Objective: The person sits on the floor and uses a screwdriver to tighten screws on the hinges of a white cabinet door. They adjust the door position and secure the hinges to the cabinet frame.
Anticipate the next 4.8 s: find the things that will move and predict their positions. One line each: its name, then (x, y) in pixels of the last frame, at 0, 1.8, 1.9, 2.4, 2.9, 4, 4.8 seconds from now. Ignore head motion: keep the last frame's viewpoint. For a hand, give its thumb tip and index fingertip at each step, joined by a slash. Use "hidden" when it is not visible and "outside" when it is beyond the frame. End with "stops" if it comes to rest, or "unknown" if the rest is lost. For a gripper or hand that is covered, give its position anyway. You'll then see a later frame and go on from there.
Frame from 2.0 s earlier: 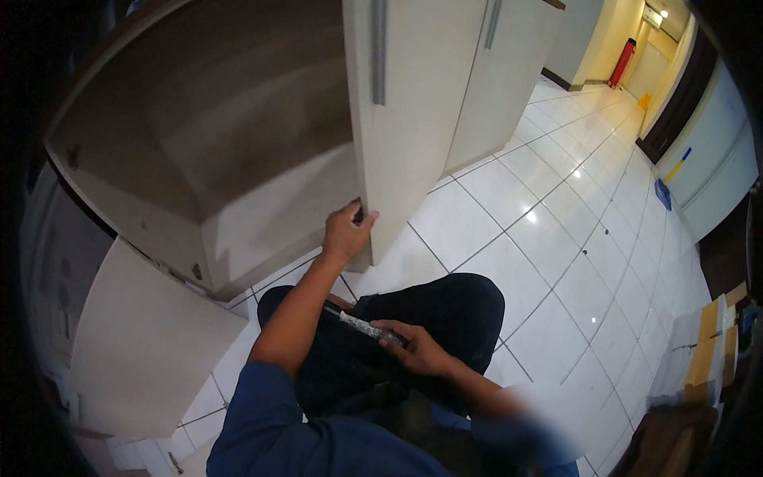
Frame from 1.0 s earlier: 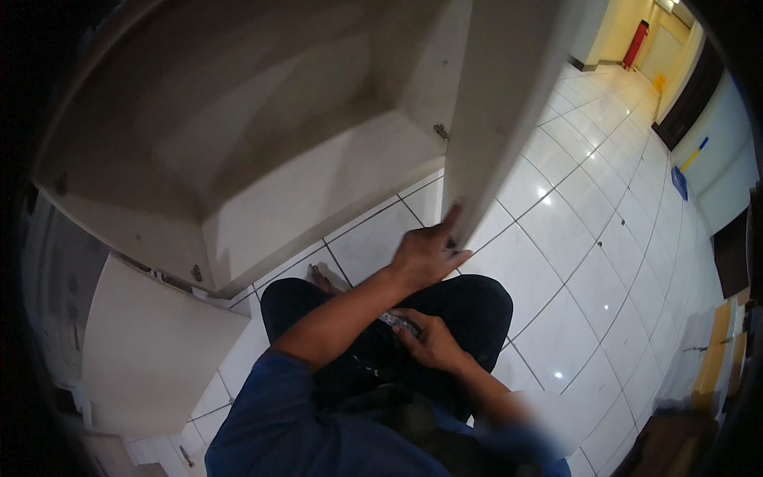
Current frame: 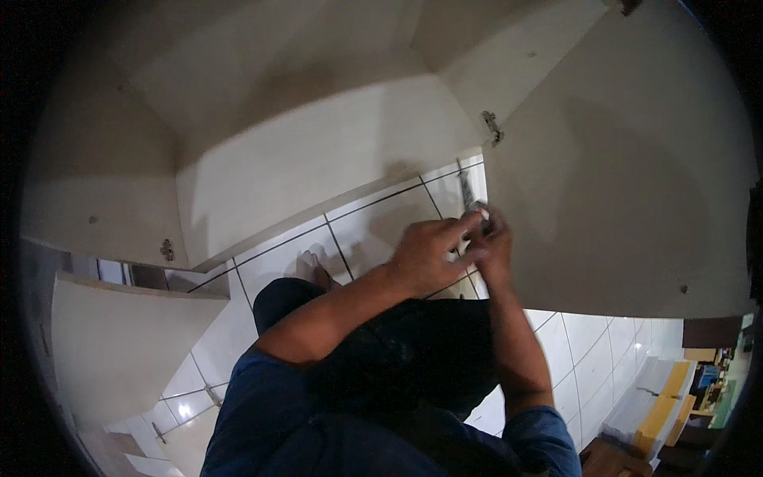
screwdriver with mottled gray handle: (469, 199) (475, 113) (474, 112) (474, 114) (474, 113) (465, 127) (465, 127)
left hand: (486, 260)/(483, 211) (438, 246)/(429, 238) (437, 244)/(428, 236) (434, 242)/(424, 236) (434, 243)/(422, 239) (425, 248)/(416, 223) (415, 252)/(407, 227)
right hand: (469, 219)/(478, 205) (467, 108)/(452, 95) (466, 107)/(451, 94) (467, 106)/(451, 95) (467, 104)/(451, 94) (461, 141)/(442, 128) (454, 142)/(436, 128)

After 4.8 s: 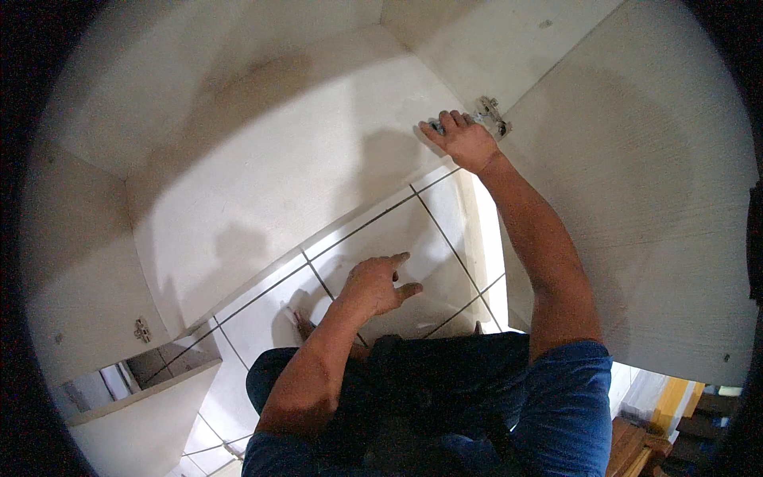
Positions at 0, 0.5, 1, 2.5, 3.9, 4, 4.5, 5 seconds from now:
left hand: (419, 290)/(404, 256) (431, 150)/(414, 115) (429, 133)/(431, 115) (450, 119)/(433, 115) (440, 123)/(436, 127) (439, 121)/(432, 120) (438, 113)/(433, 122) (438, 125)/(432, 126)
right hand: (450, 140)/(424, 124) (443, 131)/(437, 99) (430, 167)/(453, 145) (409, 221)/(427, 204) stops

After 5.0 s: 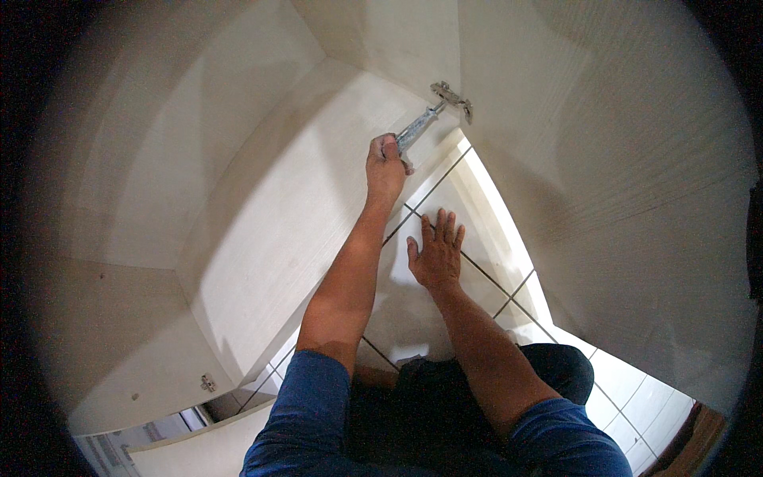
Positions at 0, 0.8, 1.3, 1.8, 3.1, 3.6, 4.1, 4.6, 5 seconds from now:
white cabinet door with bar handle: (614, 191) (614, 191) (614, 191) (644, 48) (210, 37) (203, 49) (201, 56) (208, 69) (238, 32)
screwdriver with mottled gray handle: (414, 130) (415, 133) (345, 170) (277, 276) (147, 286) (142, 290) (151, 288) (187, 376) (345, 429)
left hand: (395, 137)/(395, 139) (400, 136)/(401, 148) (339, 187)/(354, 191) (295, 286)/(298, 284) (174, 246)/(178, 256) (172, 254)/(159, 253) (181, 258)/(161, 253) (230, 342)/(207, 315) (419, 409)/(399, 378)
right hand: (413, 240)/(429, 216) (412, 240)/(429, 216) (403, 228)/(425, 203) (698, 337)/(699, 270) (423, 321)/(414, 293) (433, 309)/(423, 284) (434, 307)/(425, 283) (400, 364)/(417, 290) (424, 385)/(469, 312)

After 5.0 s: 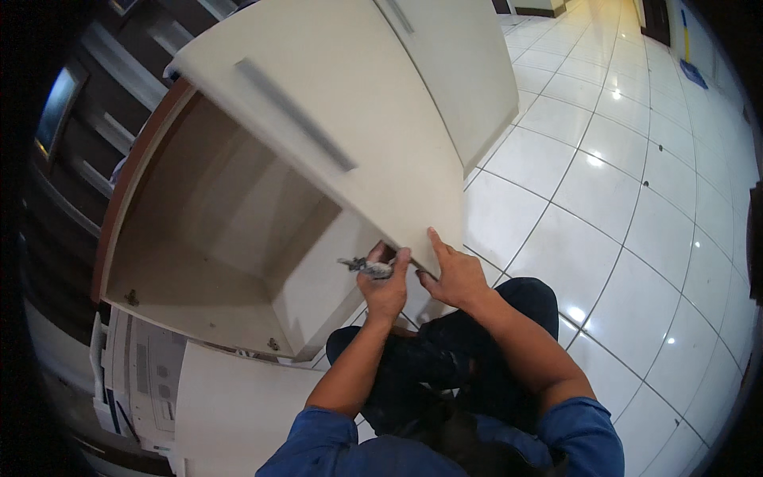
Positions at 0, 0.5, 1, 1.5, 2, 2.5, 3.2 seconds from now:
white cabinet door with bar handle: (352, 125) (472, 121) (524, 75) (462, 120) stops
screwdriver with mottled gray handle: (371, 267) (388, 256) (387, 264) (428, 238) (407, 235) (431, 174) (432, 171)
left hand: (406, 251)/(398, 238) (405, 259)/(401, 252) (384, 271)/(388, 264) (428, 246)/(442, 242) (403, 237)/(416, 235) (411, 241)/(431, 248) (410, 245)/(428, 255)
right hand: (421, 277)/(437, 226) (491, 258)/(490, 234) (585, 207)/(590, 204) (458, 271)/(467, 252) (411, 246)/(410, 229) (435, 193)/(423, 185) (430, 191)/(421, 183)

